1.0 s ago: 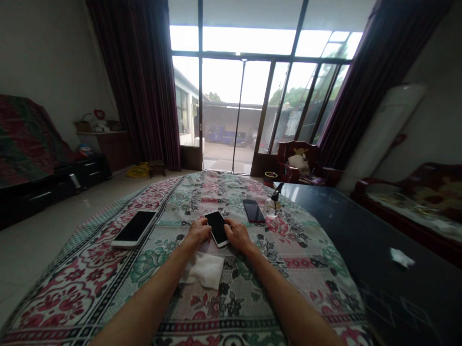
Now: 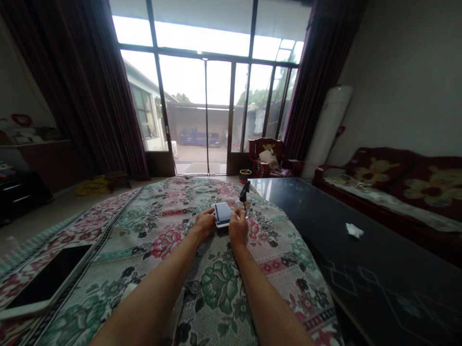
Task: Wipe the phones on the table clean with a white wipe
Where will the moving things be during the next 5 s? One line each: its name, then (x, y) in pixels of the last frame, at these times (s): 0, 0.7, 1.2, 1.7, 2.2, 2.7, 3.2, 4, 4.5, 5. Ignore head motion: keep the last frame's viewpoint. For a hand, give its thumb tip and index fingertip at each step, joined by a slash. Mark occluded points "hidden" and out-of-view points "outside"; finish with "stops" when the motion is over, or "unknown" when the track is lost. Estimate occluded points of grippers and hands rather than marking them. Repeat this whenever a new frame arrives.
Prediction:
white smartphone with black screen: (52, 277) (52, 277) (52, 277) (52, 277) (52, 277) (52, 277) (52, 277) (61, 266) (63, 267) (72, 255)
right hand: (235, 213)/(236, 208) (229, 216)/(227, 210) (227, 215)/(222, 210) (229, 221)/(228, 215) (229, 220)/(228, 213) (229, 220)/(227, 214) (204, 229)/(196, 224) (154, 237)/(148, 237) (96, 245)/(86, 249) unknown

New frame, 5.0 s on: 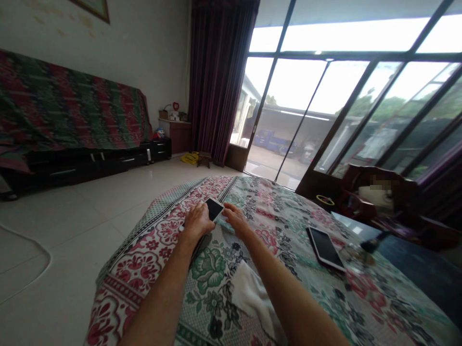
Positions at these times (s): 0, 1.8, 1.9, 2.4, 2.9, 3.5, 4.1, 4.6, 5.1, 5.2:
white smartphone with black screen: (209, 211) (267, 247) (267, 247) (267, 248) (267, 243) stops
white wipe: (253, 299) (253, 299) (253, 299) (253, 299) (253, 299) (249, 296) (240, 275) (258, 249) (260, 224) (259, 222)
left hand: (210, 223)/(209, 210) (260, 264)/(262, 233) (257, 263)/(257, 233) (258, 266)/(260, 241) (261, 260)/(260, 239) (252, 241)/(258, 238) (250, 240)/(257, 239) (261, 255)/(258, 240) (263, 256)/(259, 237) (265, 255)/(260, 237)

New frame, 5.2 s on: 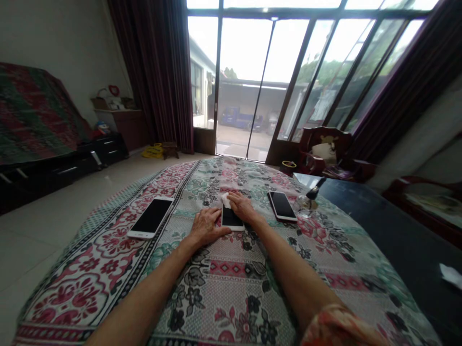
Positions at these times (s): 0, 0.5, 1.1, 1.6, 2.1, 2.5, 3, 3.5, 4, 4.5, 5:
white wipe: (227, 200) (228, 220) (227, 197) (228, 218) (226, 203) (225, 203) (227, 223) (228, 196) (228, 211) (225, 210) (225, 199)
right hand: (231, 202)/(225, 199) (235, 226)/(225, 219) (232, 200)/(224, 196) (234, 223)/(225, 216) (231, 205)/(223, 200) (231, 207)/(224, 200) (234, 228)/(224, 220) (231, 199)/(224, 193) (233, 216)/(226, 207) (229, 213)/(222, 206) (229, 202)/(224, 195)

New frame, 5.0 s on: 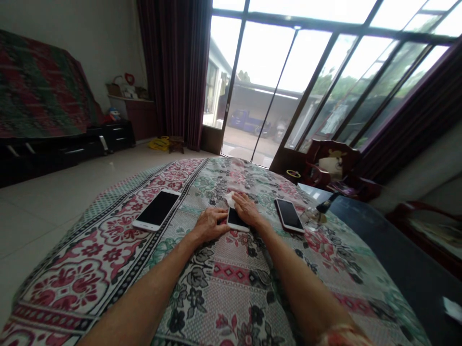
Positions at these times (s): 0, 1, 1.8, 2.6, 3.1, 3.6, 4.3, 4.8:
white smartphone with black screen: (237, 217) (238, 215) (239, 204) (239, 205) (240, 213) (238, 211) (241, 204) (239, 211)
white wipe: (231, 200) (233, 198) (234, 215) (233, 213) (233, 195) (237, 208) (233, 216) (244, 201)
right hand: (236, 203)/(231, 196) (237, 200)/(231, 193) (240, 220)/(232, 211) (235, 217)/(226, 220) (237, 199)/(229, 198) (242, 217)/(232, 211) (239, 224)/(229, 221) (246, 209)/(239, 206)

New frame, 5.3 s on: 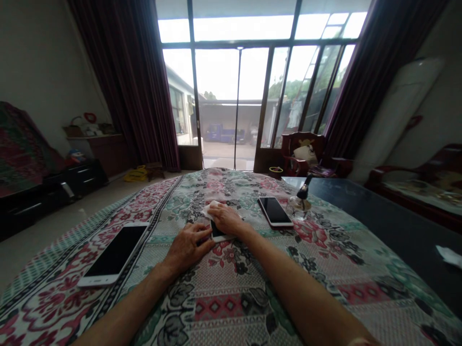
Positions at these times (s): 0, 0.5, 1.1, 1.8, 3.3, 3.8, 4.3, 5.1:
white smartphone with black screen: (218, 229) (217, 225) (219, 226) (221, 223) (217, 227) (215, 228) (217, 219) (219, 214)
white wipe: (210, 209) (219, 208) (214, 208) (219, 208) (211, 214) (209, 218) (213, 222) (212, 226)
left hand: (214, 241)/(215, 233) (213, 241)/(215, 234) (214, 241)/(213, 243) (212, 241)/(212, 237) stops
right hand: (215, 216)/(208, 216) (222, 217)/(218, 217) (220, 216)/(211, 216) (226, 211)/(219, 208) (216, 218)/(208, 220) (214, 224)/(207, 222) (217, 227)/(206, 225) (218, 232)/(209, 225)

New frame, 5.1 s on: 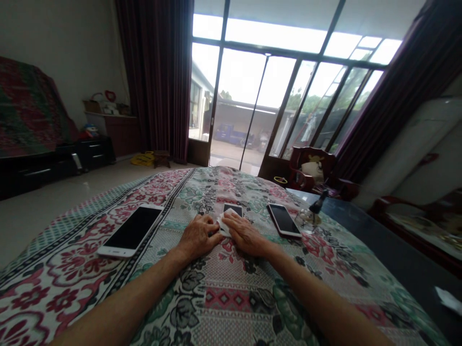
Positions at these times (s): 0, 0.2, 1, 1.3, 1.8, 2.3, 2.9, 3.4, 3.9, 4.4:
white smartphone with black screen: (232, 212) (232, 215) (231, 220) (231, 221) (232, 211) (232, 214) (228, 224) (232, 216) (232, 221) (229, 222)
white wipe: (224, 222) (225, 230) (246, 233) (238, 217) (229, 214) (226, 213) (228, 210) (227, 222) (232, 205) (234, 210)
right hand: (230, 230)/(221, 221) (230, 242)/(218, 230) (251, 228)/(238, 225) (245, 216)/(237, 215) (230, 230)/(223, 225) (229, 225)/(218, 225) (228, 220)/(218, 216) (228, 236)/(218, 230) (236, 210)/(228, 209) (234, 217)/(226, 217)

